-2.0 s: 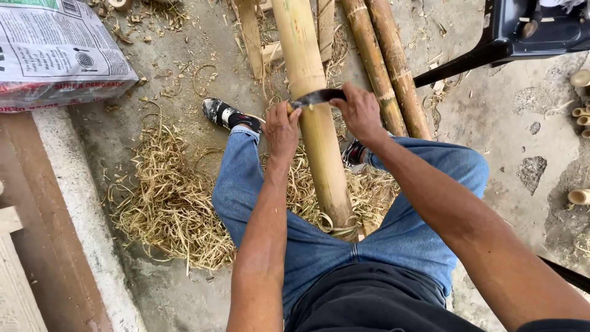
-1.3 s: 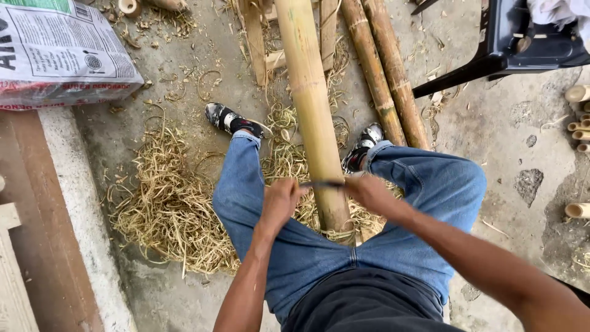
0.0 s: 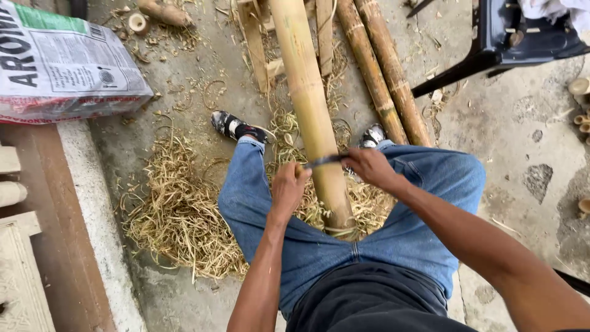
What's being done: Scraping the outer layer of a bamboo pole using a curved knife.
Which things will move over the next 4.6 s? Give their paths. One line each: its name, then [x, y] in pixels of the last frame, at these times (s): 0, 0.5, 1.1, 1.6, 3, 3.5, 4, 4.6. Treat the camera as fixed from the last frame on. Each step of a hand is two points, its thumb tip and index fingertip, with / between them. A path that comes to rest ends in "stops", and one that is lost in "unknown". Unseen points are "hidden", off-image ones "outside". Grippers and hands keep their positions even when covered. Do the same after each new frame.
curved knife with wooden handle: [323, 161] [318, 134] [318, 177] [222, 269] [263, 276] [262, 270] [272, 291] outside
pale scraped bamboo pole: [310, 97] [310, 97] [310, 97] [310, 97] [310, 97] [299, 128] [303, 110] [325, 113]
left hand: [310, 171]/[299, 173] [306, 146]/[298, 149] [296, 207]/[291, 212] [226, 256]/[229, 262] [269, 269]/[273, 277] [282, 272]/[286, 281] [291, 291]/[292, 301] outside
right hand: [343, 161]/[351, 160] [337, 134]/[339, 131] [375, 163]/[375, 169] [338, 194]/[342, 183] [348, 193]/[351, 189] [318, 172]/[333, 132] [306, 158]/[340, 123] [329, 149]/[362, 124]

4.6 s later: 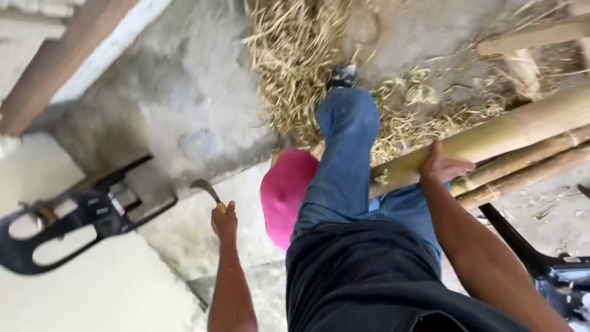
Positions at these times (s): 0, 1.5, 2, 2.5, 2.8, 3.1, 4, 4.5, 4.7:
curved knife with wooden handle: [210, 191] [215, 327] [264, 228] [273, 181] [272, 104] [438, 19] [478, 120] [458, 152] [458, 157]
pale scraped bamboo pole: [498, 135] [476, 190] [508, 160] [524, 116] [504, 112] [482, 117] [452, 147] stops
pink cushion: [288, 196] [239, 310] [294, 227] [314, 203] [353, 216] stops
left hand: [233, 202]/[227, 212] [232, 330]/[229, 331] [279, 252]/[275, 252] [270, 214]/[267, 215] [282, 133]/[272, 145] [431, 47]/[416, 55] [448, 133]/[433, 130] [442, 146]/[426, 143] [449, 155]/[430, 148]
right hand: [434, 146]/[473, 171] [464, 177]/[491, 197] [455, 163]/[489, 188] [443, 136]/[484, 158] [441, 134]/[485, 151] [457, 112]/[507, 129] [559, 227]/[552, 226] [463, 167]/[461, 171] [464, 169]/[458, 177]

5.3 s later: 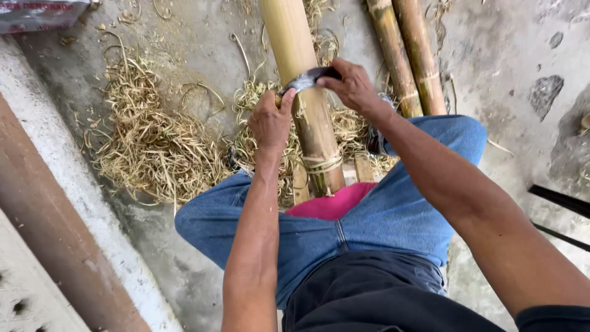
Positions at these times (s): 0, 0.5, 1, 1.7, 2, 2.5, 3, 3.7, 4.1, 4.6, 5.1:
curved knife with wooden handle: [304, 80] [308, 103] [318, 137] [311, 95] [319, 120] [309, 89] [306, 98] [297, 81] [310, 145] [310, 137] [306, 104]
left hand: [293, 92]/[278, 107] [295, 117]/[285, 127] [304, 145]/[295, 156] [299, 110]/[285, 117] [307, 135]/[294, 137] [296, 106]/[284, 105] [292, 112]/[283, 119] [282, 96]/[272, 95] [297, 155]/[288, 156] [296, 147]/[286, 142] [293, 119]/[280, 114]
right hand: [319, 78]/[331, 76] [329, 98]/[334, 102] [339, 139]/[348, 143] [327, 93]/[338, 90] [337, 118]/[348, 118] [324, 89]/[337, 89] [328, 95]/[336, 98] [316, 78]/[333, 83] [334, 145]/[348, 146] [330, 137]/[348, 138] [325, 105]/[344, 108]

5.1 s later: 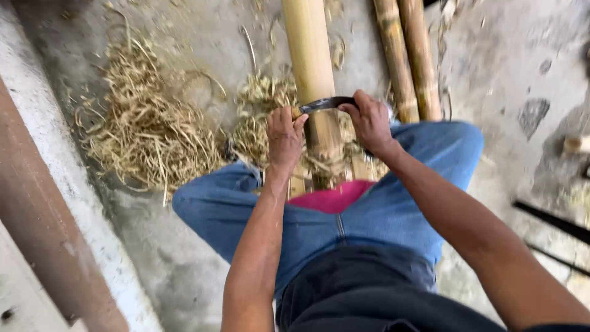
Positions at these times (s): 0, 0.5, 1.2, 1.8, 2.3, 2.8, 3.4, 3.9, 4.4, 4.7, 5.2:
curved knife with wooden handle: [320, 104] [323, 88] [328, 89] [330, 117] [336, 155] [332, 142] [334, 160] [326, 141] [328, 151] [326, 144] [323, 134]
left hand: [307, 118]/[294, 113] [310, 103]/[294, 104] [316, 104]/[301, 106] [318, 129]/[306, 126] [327, 167]/[312, 166] [320, 155]/[310, 157] [323, 171]/[310, 172] [315, 155]/[306, 155] [317, 166]/[306, 169] [315, 159]/[305, 162] [310, 150]/[299, 154]
right hand: [340, 106]/[358, 111] [343, 86]/[357, 88] [343, 87]/[353, 86] [348, 115]/[352, 115] [355, 154]/[362, 151] [347, 142]/[360, 142] [352, 152]/[365, 152] [349, 133]/[359, 133] [345, 148]/[359, 146] [344, 135]/[357, 135] [344, 138]/[347, 137]

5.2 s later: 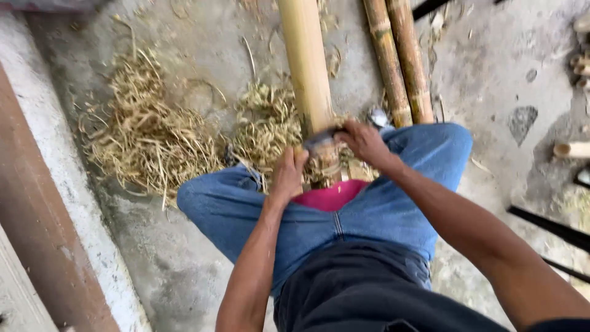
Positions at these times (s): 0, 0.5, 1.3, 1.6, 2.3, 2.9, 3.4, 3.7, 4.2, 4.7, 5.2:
curved knife with wooden handle: [319, 139] [324, 163] [326, 152] [330, 160] [209, 105] [241, 128] [300, 132] [298, 129] [272, 126] [244, 123] [269, 130]
pale scraped bamboo pole: [309, 76] [309, 76] [309, 76] [309, 76] [309, 76] [309, 76] outside outside outside outside outside
left hand: [306, 154]/[296, 158] [313, 178]/[301, 178] [313, 166]/[303, 165] [319, 172]/[308, 168] [247, 138]/[245, 139] [259, 146]/[256, 148] [298, 129]/[301, 137] [305, 140]/[311, 140] [300, 137]/[303, 142] [274, 152]/[270, 159] [289, 145]/[288, 154]
right hand: [339, 143]/[342, 142] [341, 160]/[352, 156] [342, 156]/[352, 154] [346, 164]/[353, 158] [328, 180]/[326, 160] [328, 166]/[319, 166] [312, 124]/[337, 99] [304, 125]/[341, 103] [303, 116]/[332, 100] [298, 117]/[333, 96] [307, 109]/[337, 94]

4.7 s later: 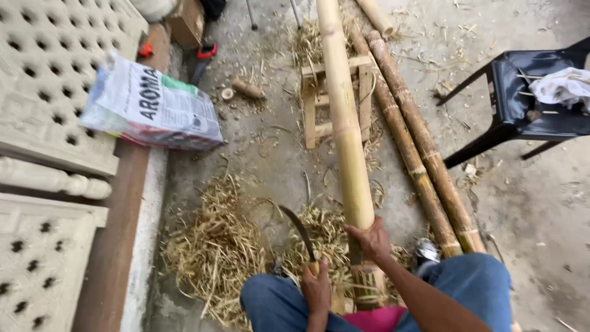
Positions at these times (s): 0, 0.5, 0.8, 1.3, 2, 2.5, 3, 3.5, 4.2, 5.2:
curved knife with wooden handle: [301, 234] [320, 244] [315, 249] [301, 236] [362, 211] [353, 202] [350, 188] [360, 243] [366, 258] [356, 188]
left hand: [323, 260]/[319, 270] [337, 258]/[336, 268] [332, 259]/[331, 268] [310, 238]/[306, 247] [336, 219]/[332, 231] [346, 209]/[335, 215] [340, 190]/[331, 197] [349, 244]/[341, 255] [353, 256]/[344, 265] [347, 197]/[339, 201]
right hand: [344, 230]/[373, 218] [351, 220]/[375, 215] [347, 231]/[374, 221] [348, 224]/[372, 216] [400, 194]/[404, 193] [363, 203]/[371, 206] [360, 187]/[369, 189] [374, 243]/[380, 246] [381, 256]/[392, 256] [368, 189]/[374, 190]

